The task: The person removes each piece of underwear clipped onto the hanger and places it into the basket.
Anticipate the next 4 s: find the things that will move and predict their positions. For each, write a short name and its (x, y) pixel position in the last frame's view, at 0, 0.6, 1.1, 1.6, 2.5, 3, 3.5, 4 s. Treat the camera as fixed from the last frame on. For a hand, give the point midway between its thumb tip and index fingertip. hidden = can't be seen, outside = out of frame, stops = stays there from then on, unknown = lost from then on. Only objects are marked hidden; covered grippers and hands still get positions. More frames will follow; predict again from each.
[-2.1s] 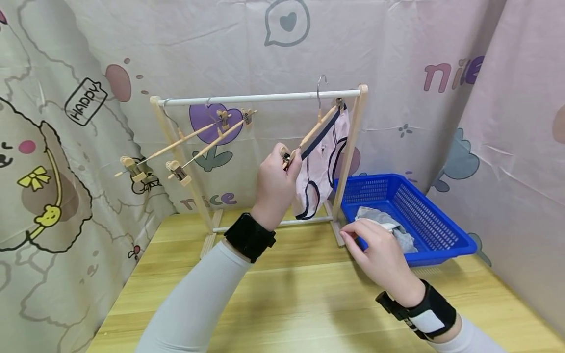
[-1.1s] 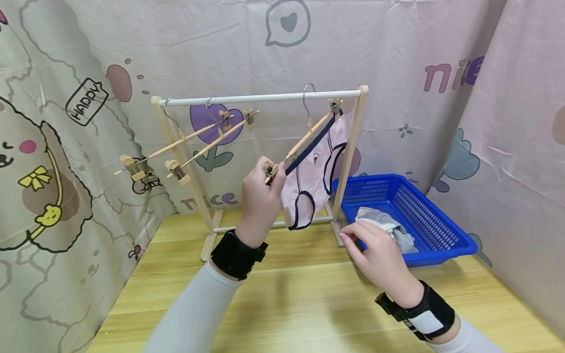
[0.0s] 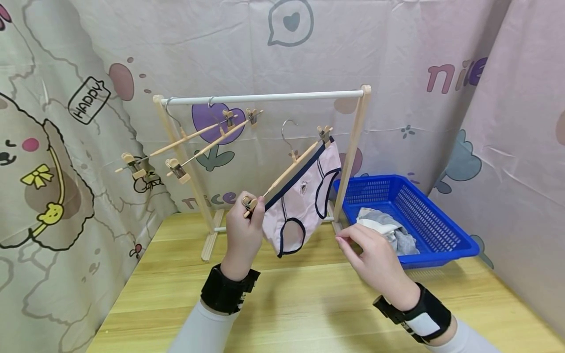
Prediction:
wooden clip hanger: (296, 165) (288, 178) (285, 183) (282, 183) (290, 192) (295, 195) stops
pink underwear with navy trim: (303, 199) (296, 213) (291, 216) (288, 219) (297, 230) (299, 232) (302, 231) (304, 231)
left hand: (263, 206) (253, 221) (247, 220) (240, 217) (240, 217) (242, 220) (244, 218) (245, 207)
right hand: (344, 242) (339, 244) (337, 232) (342, 186) (344, 161) (348, 170) (351, 169) (352, 174)

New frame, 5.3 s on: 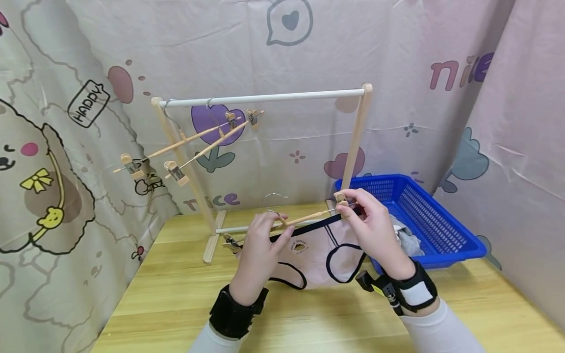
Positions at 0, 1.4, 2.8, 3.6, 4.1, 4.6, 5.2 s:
wooden clip hanger: (290, 224) (283, 232) (283, 234) (287, 236) (291, 240) (295, 241) (302, 239)
pink underwear with navy trim: (313, 255) (312, 263) (300, 286) stops
left hand: (294, 226) (292, 236) (295, 238) (297, 240) (302, 247) (304, 248) (278, 226)
right hand: (343, 202) (335, 218) (337, 216) (319, 225) (302, 245) (302, 246) (310, 241)

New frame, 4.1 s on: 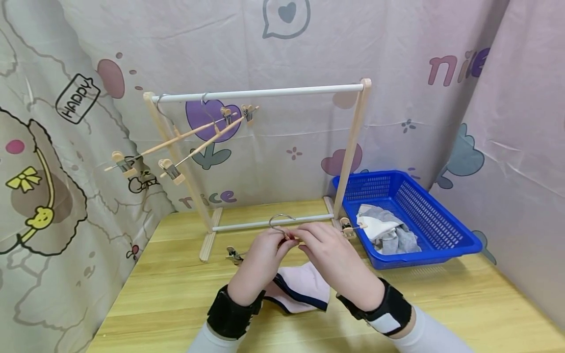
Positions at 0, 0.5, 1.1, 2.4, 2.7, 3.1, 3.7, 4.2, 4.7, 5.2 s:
wooden clip hanger: (290, 238) (293, 239) (300, 237) (315, 224) (316, 223) stops
pink underwear with navy trim: (299, 289) (299, 289) (299, 289) (275, 271) (274, 268) (273, 268) (277, 271) (276, 285) stops
left hand: (300, 245) (302, 247) (276, 225) (256, 214) (259, 211) (263, 211) (268, 212) (269, 213) (271, 215) (266, 214)
right hand: (300, 243) (300, 244) (308, 240) (319, 227) (320, 226) (322, 227) (325, 227) stops

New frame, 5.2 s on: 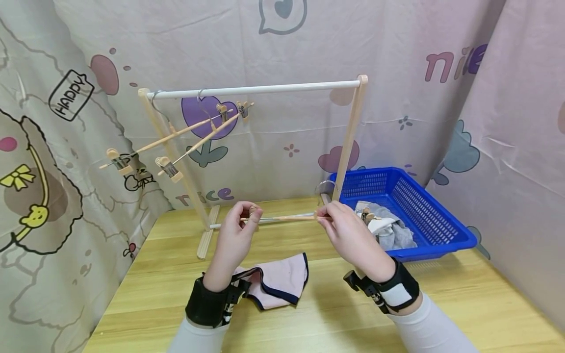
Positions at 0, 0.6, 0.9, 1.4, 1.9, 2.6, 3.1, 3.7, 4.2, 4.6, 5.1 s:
wooden clip hanger: (316, 218) (312, 216) (307, 215) (293, 204) (286, 201) (285, 201) (284, 202) (284, 200) (281, 198) (278, 195) (273, 191)
pink underwear with navy trim: (275, 280) (275, 280) (275, 280) (275, 280) (275, 280) (264, 284) (263, 280) (257, 278) (262, 277) (272, 264) (292, 251)
left hand: (263, 211) (257, 214) (252, 213) (237, 209) (228, 209) (227, 209) (227, 208) (227, 208) (224, 208) (220, 206) (214, 204)
right hand: (323, 220) (318, 220) (314, 219) (294, 240) (260, 298) (264, 304) (264, 299) (271, 290) (274, 284) (278, 270) (291, 249)

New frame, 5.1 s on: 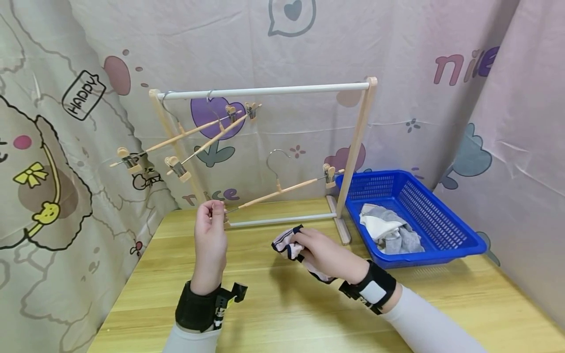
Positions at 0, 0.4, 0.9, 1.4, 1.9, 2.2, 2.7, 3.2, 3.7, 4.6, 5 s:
wooden clip hanger: (280, 192) (278, 191) (275, 189) (274, 188) stops
pink underwear with navy trim: (299, 252) (311, 243) (325, 235) (345, 221) (367, 209) (378, 203) (390, 201) (394, 206) (395, 215) (387, 224) (385, 224)
right hand: (297, 251) (308, 242) (324, 233) (349, 218) (373, 205) (386, 198) (398, 193) (400, 199) (399, 209) (390, 227) (386, 233)

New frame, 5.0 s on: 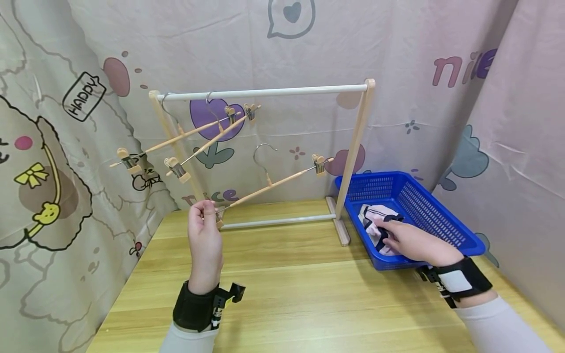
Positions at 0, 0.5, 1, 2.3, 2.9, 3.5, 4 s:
wooden clip hanger: (270, 185) (270, 187) (268, 180) (251, 131) (250, 130) (252, 134) (250, 135)
left hand: (210, 204) (210, 207) (209, 202) (196, 152) (200, 147) (204, 149) (206, 151)
right hand: (385, 234) (385, 235) (383, 236) (363, 224) (361, 229) stops

